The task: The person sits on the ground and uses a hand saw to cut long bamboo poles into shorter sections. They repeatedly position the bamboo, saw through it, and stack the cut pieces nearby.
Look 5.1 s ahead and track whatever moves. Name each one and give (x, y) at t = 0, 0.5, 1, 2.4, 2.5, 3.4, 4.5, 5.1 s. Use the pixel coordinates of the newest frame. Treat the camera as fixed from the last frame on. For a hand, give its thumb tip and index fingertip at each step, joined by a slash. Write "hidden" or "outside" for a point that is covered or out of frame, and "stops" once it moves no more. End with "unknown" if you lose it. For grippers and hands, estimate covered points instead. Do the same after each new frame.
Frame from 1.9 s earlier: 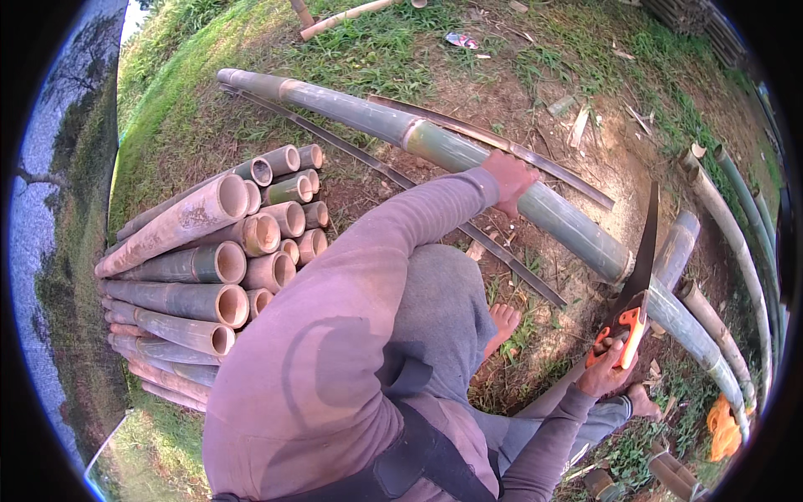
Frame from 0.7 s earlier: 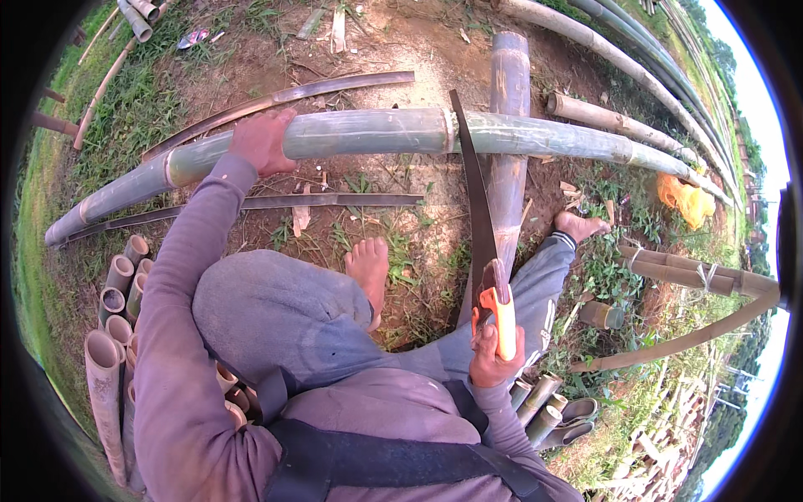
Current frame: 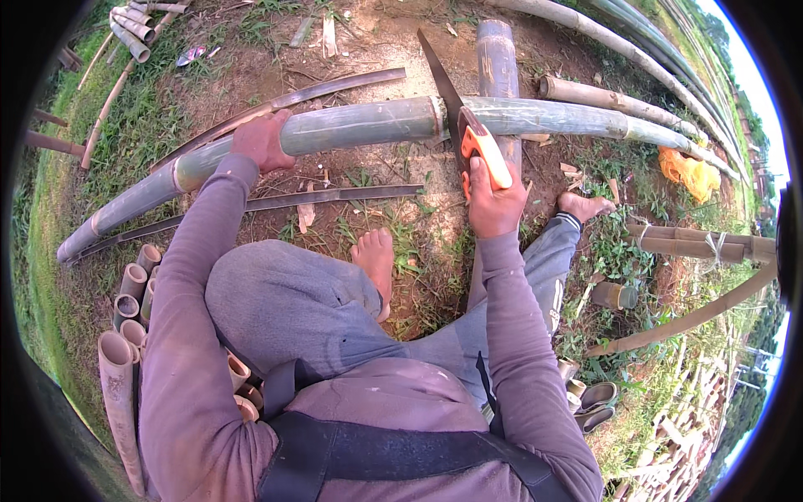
hand saw with orange handle: (462, 119) (458, 139) (465, 189) (452, 132) (468, 209) (452, 110) (453, 112) (448, 102)
long green bamboo pole: (596, 122) (590, 119) (586, 116) (588, 116) (578, 114) (591, 121) stops
right hand: (473, 161)/(477, 165) (471, 204)/(477, 207) (477, 248)/(481, 249) (461, 190)/(467, 191) (476, 282)/(484, 279) (458, 152)/(468, 154) (462, 151)/(466, 159) (455, 134)/(463, 144)

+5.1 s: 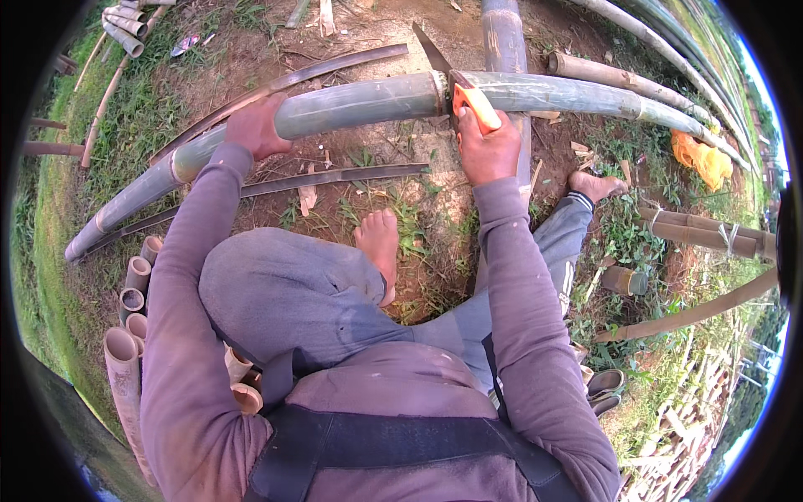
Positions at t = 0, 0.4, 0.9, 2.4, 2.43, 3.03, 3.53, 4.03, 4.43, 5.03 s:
hand saw with orange handle: (452, 78) (478, 189) (474, 226) (404, 185) (410, 208) (425, 229) (420, 210) (411, 173) (397, 81) (400, 117)
shorter green bamboo section: (213, 147) (209, 154) (206, 159) (261, 129) (262, 128) (259, 126) (255, 125) (252, 129) (256, 121) (250, 128)
long green bamboo pole: (600, 99) (568, 86) (569, 85) (558, 102) (556, 101) (548, 97) (548, 94) (543, 98) (553, 100) (551, 98)
left hand: (288, 146)/(281, 96) (283, 150)/(276, 100) (280, 153)/(272, 105) (316, 138)/(320, 88) (316, 138)/(321, 88) (320, 134)/(325, 81) (319, 135)/(325, 82) (319, 136)/(324, 84) (324, 130)/(332, 80) (322, 132)/(331, 82)
right hand: (460, 111)/(469, 121) (484, 241)/(491, 242) (481, 291)/(491, 288) (463, 267)/(476, 255) (466, 279)/(478, 267) (471, 292)/(483, 288) (469, 277)/(484, 269) (461, 247)/(475, 242) (440, 149)/(455, 155) (449, 187)/(462, 189)

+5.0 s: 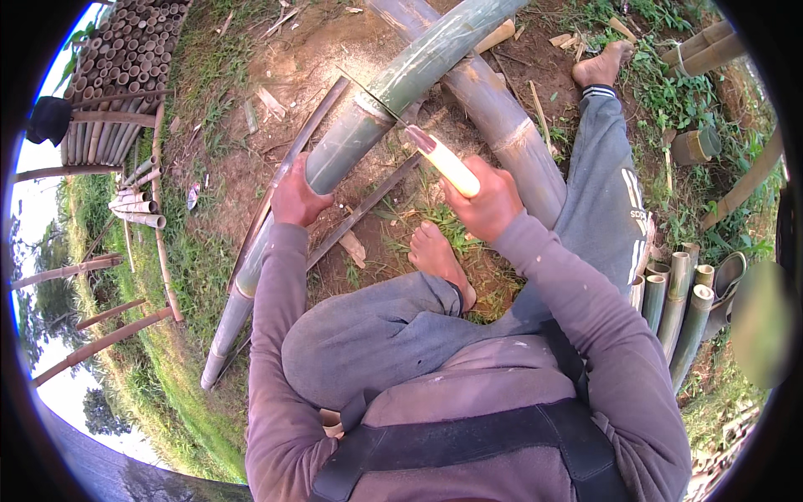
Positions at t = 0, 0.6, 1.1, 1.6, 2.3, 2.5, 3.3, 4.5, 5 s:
hand saw with orange handle: (404, 125) (426, 157) (492, 158) (492, 158) (492, 158) (492, 158) (492, 158) (449, 213) (444, 232)
shorter green bamboo section: (272, 230) (274, 246) (275, 293) (298, 270) (241, 307) (232, 359) (310, 487) hidden hidden
long green bamboo pole: (454, 35) (475, 45) (475, 45) (475, 45) (475, 45) (475, 45) (475, 45) outside outside
left hand: (330, 194)/(307, 152) (332, 210)/(307, 167) (355, 269)/(324, 215) (252, 335)/(263, 303) (223, 403)/(222, 366) (234, 466)/(227, 439) (285, 486)/(292, 490) (422, 109)/(385, 56) (346, 239)/(336, 163)
right hand: (446, 181)/(460, 176) (472, 226)/(480, 213) (406, 154)/(406, 136) (607, 1)/(575, 2) outside outside (278, 461)/(240, 460) (488, 233)/(491, 218) (547, 79)/(539, 79)

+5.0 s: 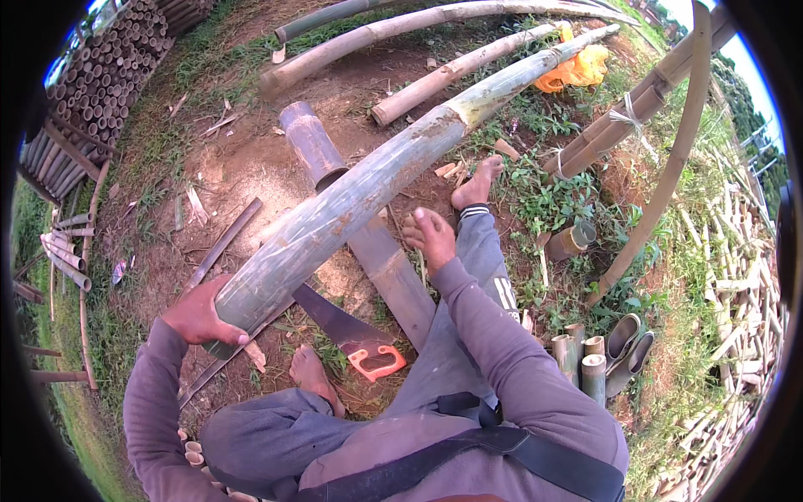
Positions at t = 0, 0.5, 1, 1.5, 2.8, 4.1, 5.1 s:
long green bamboo pole: (420, 141) (274, 213) (265, 272) (264, 252) (239, 285) stops
long thin bamboo measuring strip: (213, 370) (213, 370) (213, 370) (213, 370) (217, 389) (179, 381) (184, 352)
left hand: (247, 344)/(242, 283) (149, 429)/(143, 418) (140, 446)/(138, 420) (140, 378)/(146, 361) (248, 362)/(244, 350) (195, 364)/(191, 352) (219, 400)/(200, 402)
right hand: (415, 214)/(413, 212) (246, 232)/(242, 230) (442, 143)/(423, 152) (224, 289)/(231, 294) (309, 324)/(284, 302) (255, 325)/(243, 311) (238, 301)/(224, 286)

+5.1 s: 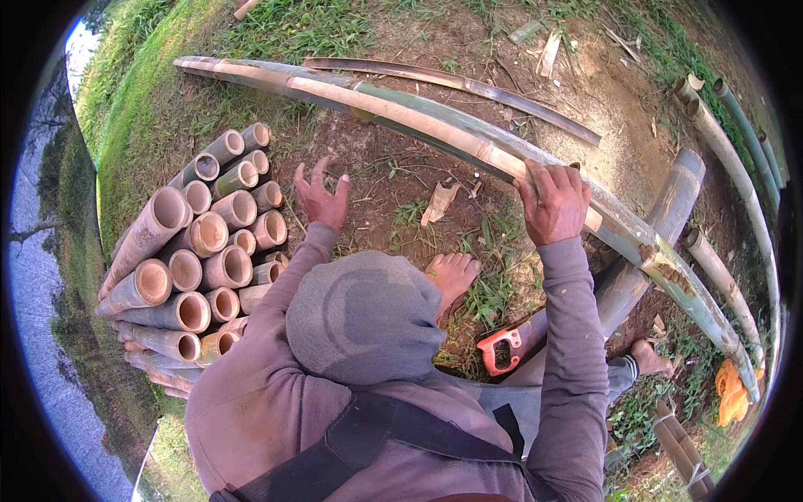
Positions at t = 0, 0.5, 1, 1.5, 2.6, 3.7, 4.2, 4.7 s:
hand saw with orange handle: (527, 334) (527, 334) (535, 315) (545, 316) (524, 339) stops
long thin bamboo measuring strip: (389, 112) (398, 106) (386, 102) (382, 96) (349, 113) stops
left hand: (351, 177)/(333, 155) (461, 146)/(472, 127) (460, 140)/(471, 123) (461, 140)/(474, 128) (445, 165)/(468, 159) stops
right hand: (519, 186)/(530, 163) (523, 192)/(536, 173) (480, 345)/(490, 342) (485, 344)/(506, 340) (526, 226)/(543, 208) stops

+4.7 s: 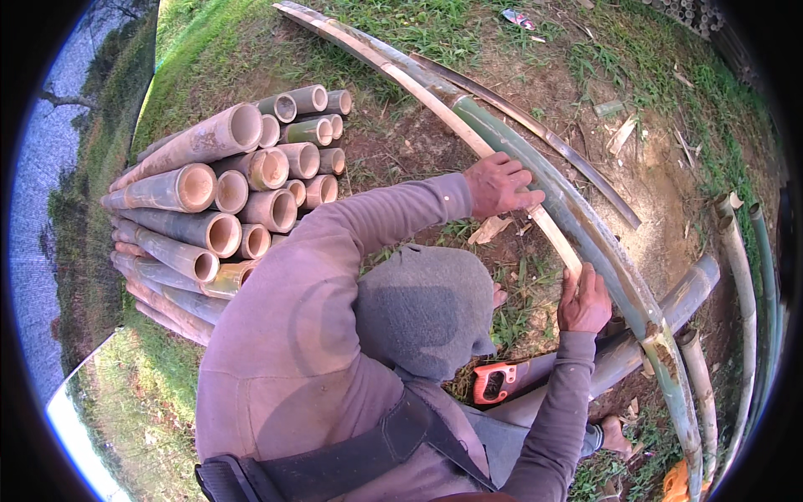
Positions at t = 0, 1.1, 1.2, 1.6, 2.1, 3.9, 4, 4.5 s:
hand saw with orange handle: (527, 371) (537, 363) (537, 361) (560, 403) (590, 393) (609, 400) (606, 385) (606, 382)
long green bamboo pole: (565, 203) (565, 203) (565, 203) (565, 203) (565, 203) (565, 203) (565, 203) (639, 307)
long thin bamboo measuring strip: (452, 122) (637, 260) (631, 262) (614, 272) (603, 268) (481, 284) (472, 331) (472, 331)
left hand: (519, 198)/(542, 199) (531, 187)/(549, 178) (530, 186)/(549, 177) (530, 183)/(551, 177) (529, 181)/(549, 174) (478, 224)/(497, 216) (505, 232)/(515, 227) (607, 285)/(620, 274)
right hand: (567, 273)/(586, 264) (465, 366)/(474, 370) (460, 363)/(470, 368) (488, 435)/(493, 439) (518, 422)/(514, 433) (533, 414)/(532, 421) (533, 406)/(535, 409) (531, 393)/(536, 395)

